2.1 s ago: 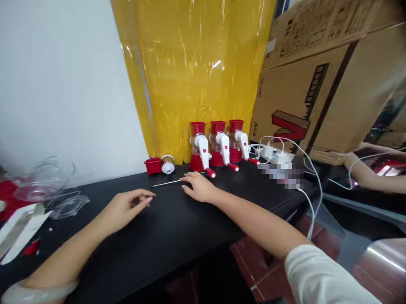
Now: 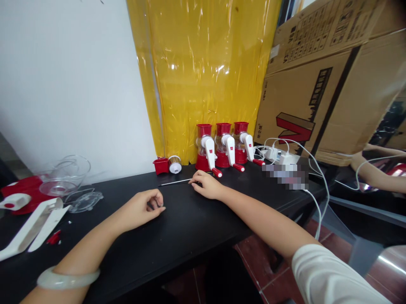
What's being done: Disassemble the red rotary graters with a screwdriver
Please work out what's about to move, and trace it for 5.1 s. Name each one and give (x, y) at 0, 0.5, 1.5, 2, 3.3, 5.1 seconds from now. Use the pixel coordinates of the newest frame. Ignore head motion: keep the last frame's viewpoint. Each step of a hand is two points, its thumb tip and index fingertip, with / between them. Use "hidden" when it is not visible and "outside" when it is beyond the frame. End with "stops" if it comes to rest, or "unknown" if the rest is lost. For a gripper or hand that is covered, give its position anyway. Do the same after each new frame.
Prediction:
red grater base with white knob: (203, 163) (203, 163) (203, 163) (202, 164) (179, 205) (176, 205)
red food pusher: (204, 130) (204, 130) (204, 130) (203, 129) (168, 143) (158, 168)
white crank handle with red grip: (211, 158) (211, 158) (211, 158) (210, 159) (154, 215) (145, 204)
steel grater drum with white ends: hidden hidden hidden hidden (173, 175) (178, 167)
clear plastic grater housing: (201, 144) (201, 144) (201, 144) (201, 144) (172, 170) (176, 158)
left hand: (165, 209)/(160, 207) (167, 205)/(163, 204) (165, 200)/(164, 204) (164, 199)/(163, 204) (170, 182)/(170, 149) (160, 174)/(153, 167)
right hand: (193, 185)/(189, 184) (192, 185)/(188, 185) (197, 135)/(211, 119) (198, 132)/(211, 120) (152, 141)/(177, 133) (164, 165)/(164, 158)

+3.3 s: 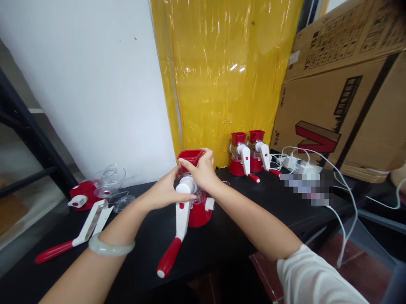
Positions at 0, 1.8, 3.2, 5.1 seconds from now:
red food pusher: (190, 159) (178, 172) (179, 175) (180, 171)
white crank handle with red grip: (181, 222) (173, 209) stops
steel grater drum with white ends: (195, 187) (199, 180) stops
clear plastic grater housing: (194, 182) (200, 176) stops
left hand: (194, 196)/(193, 164) (181, 181)/(175, 174) (182, 186)/(177, 179) (186, 178)/(174, 174)
right hand: (179, 160)/(198, 149) (185, 174)/(184, 167) (214, 169)/(210, 177) (210, 175)/(207, 184)

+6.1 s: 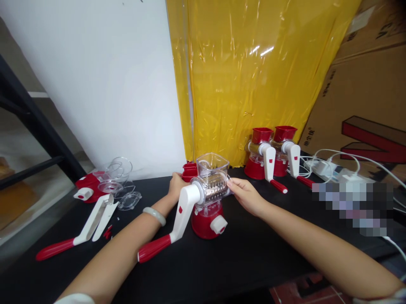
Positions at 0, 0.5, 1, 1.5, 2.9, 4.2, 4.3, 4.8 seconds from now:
white crank handle with red grip: (180, 221) (180, 221) (186, 198) (183, 199) (185, 199) (149, 226) (152, 224) (158, 227)
steel grater drum with white ends: (213, 187) (213, 187) (217, 197) (216, 198) (216, 198) (237, 198) (250, 190) (223, 165)
right hand: (226, 183)/(222, 191) (228, 186)/(223, 193) (230, 214)/(223, 200) (224, 222)/(210, 205) (224, 217)/(214, 205) (250, 198)/(242, 196) (259, 185)/(255, 184) (220, 162)/(223, 161)

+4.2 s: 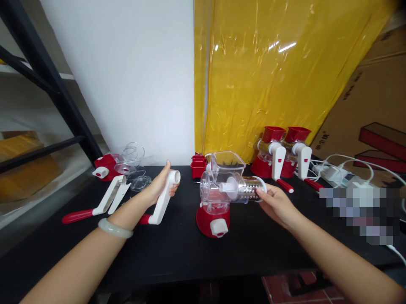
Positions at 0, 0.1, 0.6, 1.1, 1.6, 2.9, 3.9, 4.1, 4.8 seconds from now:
steel grater drum with white ends: (244, 189) (257, 183) (231, 159) (223, 163) stops
clear plastic grater housing: (221, 181) (221, 181) (221, 181) (221, 181) (221, 181) (231, 184) (228, 184) (229, 183) (237, 171)
left hand: (175, 162)/(176, 181) (178, 165)/(176, 179) (178, 186)/(171, 179) (171, 184)/(165, 171) (171, 186)/(168, 176) (212, 234)/(202, 203) (201, 228)/(200, 203) (200, 228)/(199, 203) (204, 234)/(206, 194)
right hand: (257, 190)/(249, 188) (267, 180)/(262, 178) (228, 156)/(230, 156) (218, 154)/(222, 152) (222, 150)/(224, 151) (212, 169)/(217, 157) (222, 172)/(206, 157) (222, 172)/(205, 157) (238, 165)/(215, 150)

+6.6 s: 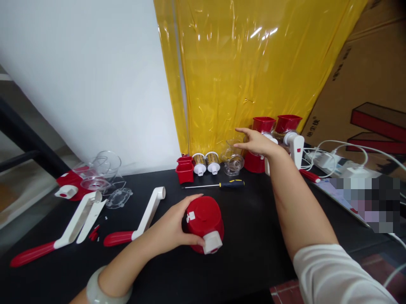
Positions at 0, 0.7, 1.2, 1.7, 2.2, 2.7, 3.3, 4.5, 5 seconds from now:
red grater base with white knob: (205, 223) (79, 174) (25, 217) (33, 218) (41, 219) stops
white crank handle with red grip: (146, 217) (146, 217) (146, 217) (146, 217) (146, 217) (161, 207) (150, 177) (152, 189) (156, 191)
screwdriver with dark and yellow handle: (216, 185) (216, 185) (216, 185) (216, 185) (216, 185) (217, 185) (210, 166) (212, 183) (213, 186)
left hand: (205, 248)/(203, 196) (83, 174)/(49, 154) (44, 202)/(30, 203) unknown
right hand: (233, 147)/(234, 130) (209, 181)/(191, 156) (215, 171)/(199, 151) (216, 168)/(201, 149) (209, 177)/(201, 166) (228, 191)/(224, 182) (222, 180)/(220, 171) (225, 190)/(221, 180) (223, 191)/(222, 183)

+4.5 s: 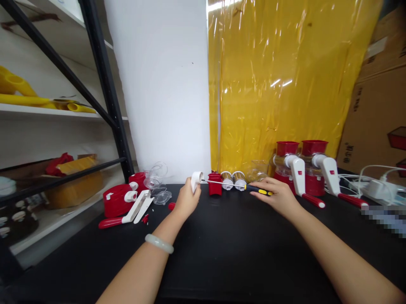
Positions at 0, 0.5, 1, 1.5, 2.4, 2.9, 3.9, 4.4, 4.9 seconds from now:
white crank handle with red grip: (192, 187) (195, 191) (197, 191) (194, 190) (202, 196) (205, 195) (203, 193) stops
screwdriver with dark and yellow handle: (242, 187) (242, 190) (242, 193) (240, 188) (248, 190) (250, 193) (247, 189) stops
left hand: (199, 186)/(197, 186) (200, 191)/(201, 187) (202, 190)/(203, 186) (201, 189)/(200, 186) (208, 194)/(207, 190) (210, 195)/(208, 190) (208, 192)/(206, 189) (206, 190)/(203, 188) (205, 190)/(203, 187)
right hand: (253, 192)/(249, 185) (251, 193)/(250, 188) (252, 187)/(258, 201) (257, 186)/(261, 197) (268, 181)/(274, 195) (265, 179)/(266, 192) unknown

